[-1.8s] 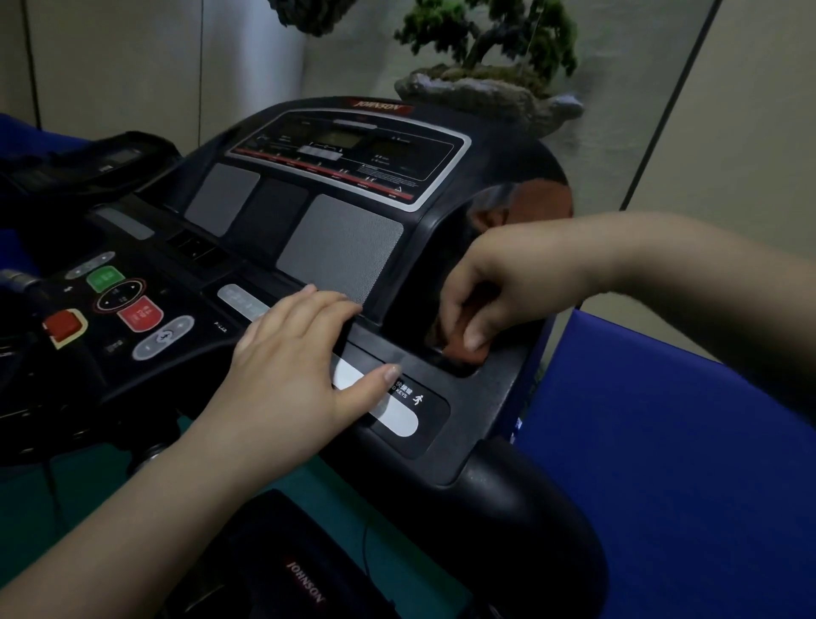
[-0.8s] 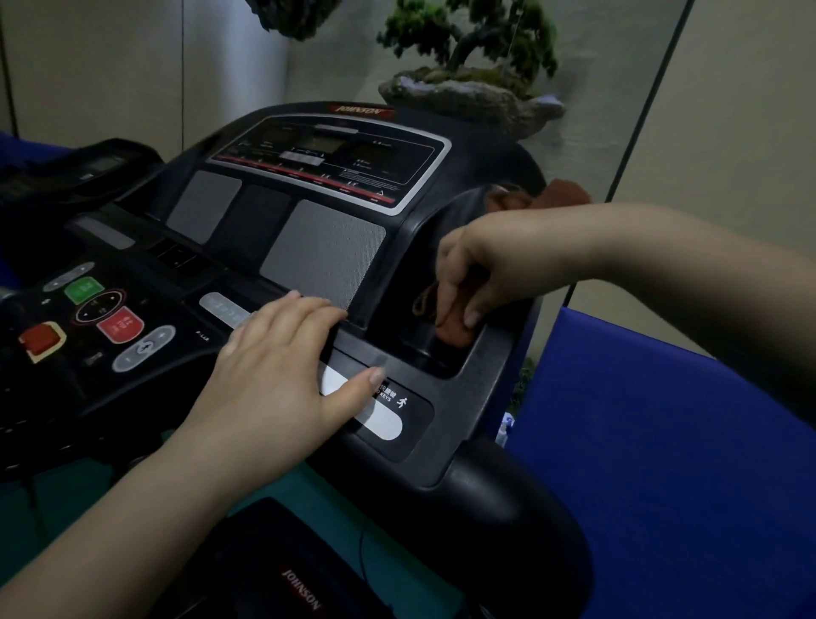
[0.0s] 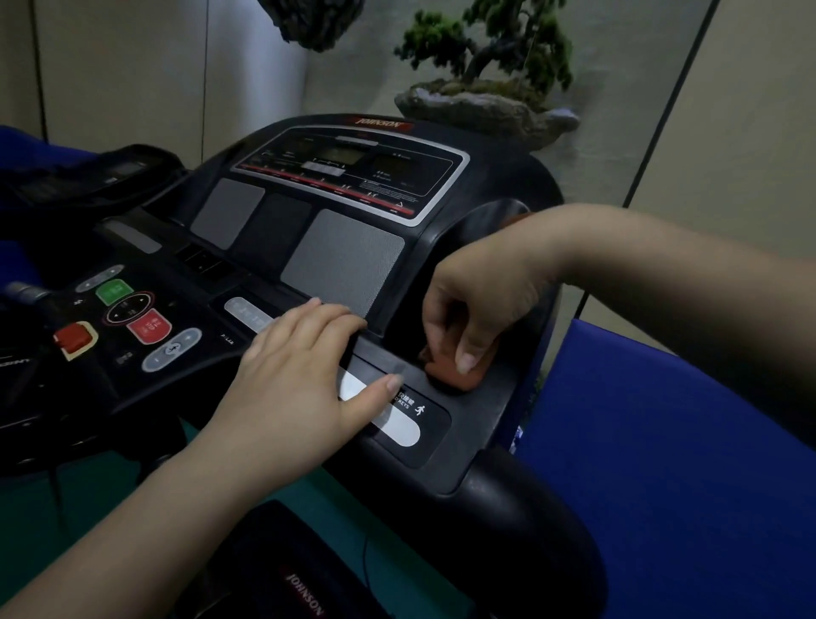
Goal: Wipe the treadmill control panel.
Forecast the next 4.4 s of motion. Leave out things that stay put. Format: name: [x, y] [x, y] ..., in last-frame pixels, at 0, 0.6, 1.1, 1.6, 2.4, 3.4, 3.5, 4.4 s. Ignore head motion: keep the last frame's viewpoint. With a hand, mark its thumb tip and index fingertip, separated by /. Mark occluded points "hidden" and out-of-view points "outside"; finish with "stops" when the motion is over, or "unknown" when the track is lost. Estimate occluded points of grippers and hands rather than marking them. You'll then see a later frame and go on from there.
reddish-brown cloth: [454, 360] [448, 360] [461, 321] [497, 249] [514, 303] outside outside hidden
right hand: [456, 367]/[440, 357] [454, 362]/[434, 354] [458, 318]/[443, 296] [500, 263]/[491, 227] [516, 325]/[517, 269] outside outside unknown

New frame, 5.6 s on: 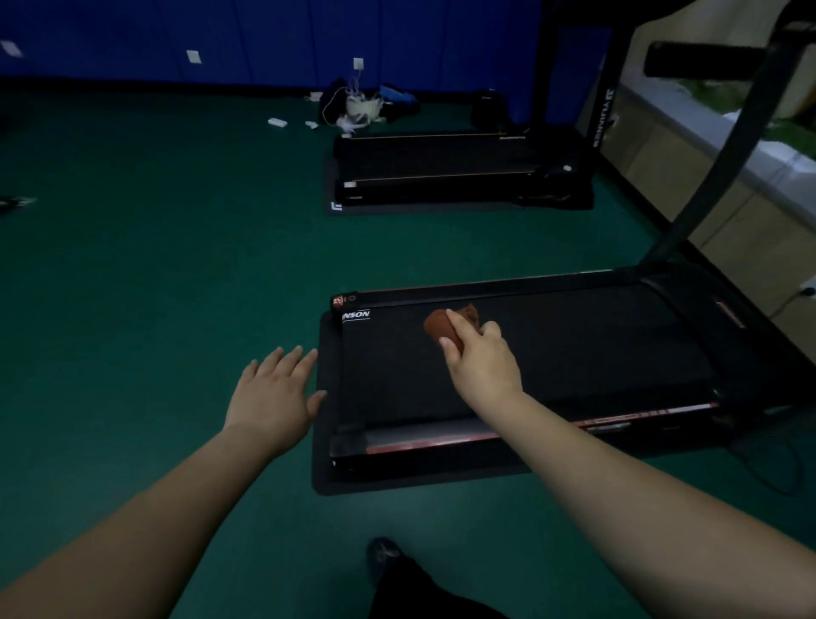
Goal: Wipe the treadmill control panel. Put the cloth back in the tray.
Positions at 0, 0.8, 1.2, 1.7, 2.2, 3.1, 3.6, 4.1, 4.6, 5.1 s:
reddish-brown cloth: [444, 324] [316, 210] [301, 193] [346, 158] [359, 129] [441, 106] [498, 91] [557, 89] [632, 86] [688, 84]
left hand: [324, 383]/[312, 340] [205, 230]/[207, 204] [205, 188]/[218, 168] [268, 148]/[281, 133] [295, 112]/[310, 101] [398, 88]/[413, 81] [460, 77]/[475, 70] [523, 76]/[538, 70] [591, 78]/[605, 72] [651, 74]/[665, 67]
right hand: [445, 335]/[452, 306] [311, 213]/[328, 200] [293, 196]/[315, 189] [338, 158]/[358, 156] [351, 129]/[370, 129] [434, 104]/[450, 107] [491, 91]/[505, 92] [552, 88]/[566, 89] [626, 86]/[641, 86] [683, 84]/[698, 84]

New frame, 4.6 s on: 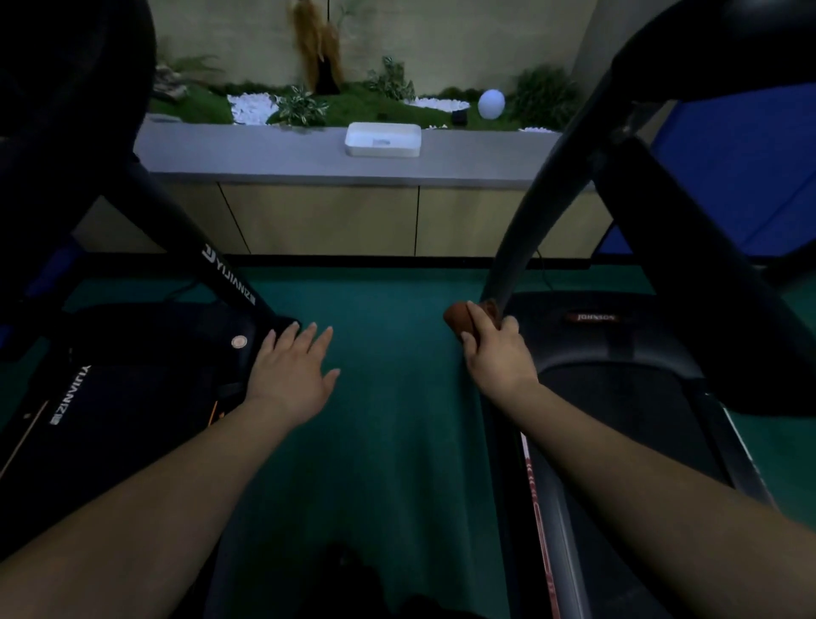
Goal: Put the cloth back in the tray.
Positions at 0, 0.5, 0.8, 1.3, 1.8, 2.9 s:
reddish-brown cloth: [463, 316] [420, 198] [422, 163] [422, 115] [400, 93] [391, 132]
left hand: [339, 363]/[327, 319] [327, 215]/[321, 187] [341, 172]/[335, 150] [359, 118]/[354, 103] [354, 98]/[353, 88] [368, 139]/[365, 130]
right hand: [466, 331]/[472, 300] [420, 206]/[428, 187] [423, 171]/[428, 154] [421, 116]/[429, 112] [401, 94]/[404, 91] [390, 132]/[393, 128]

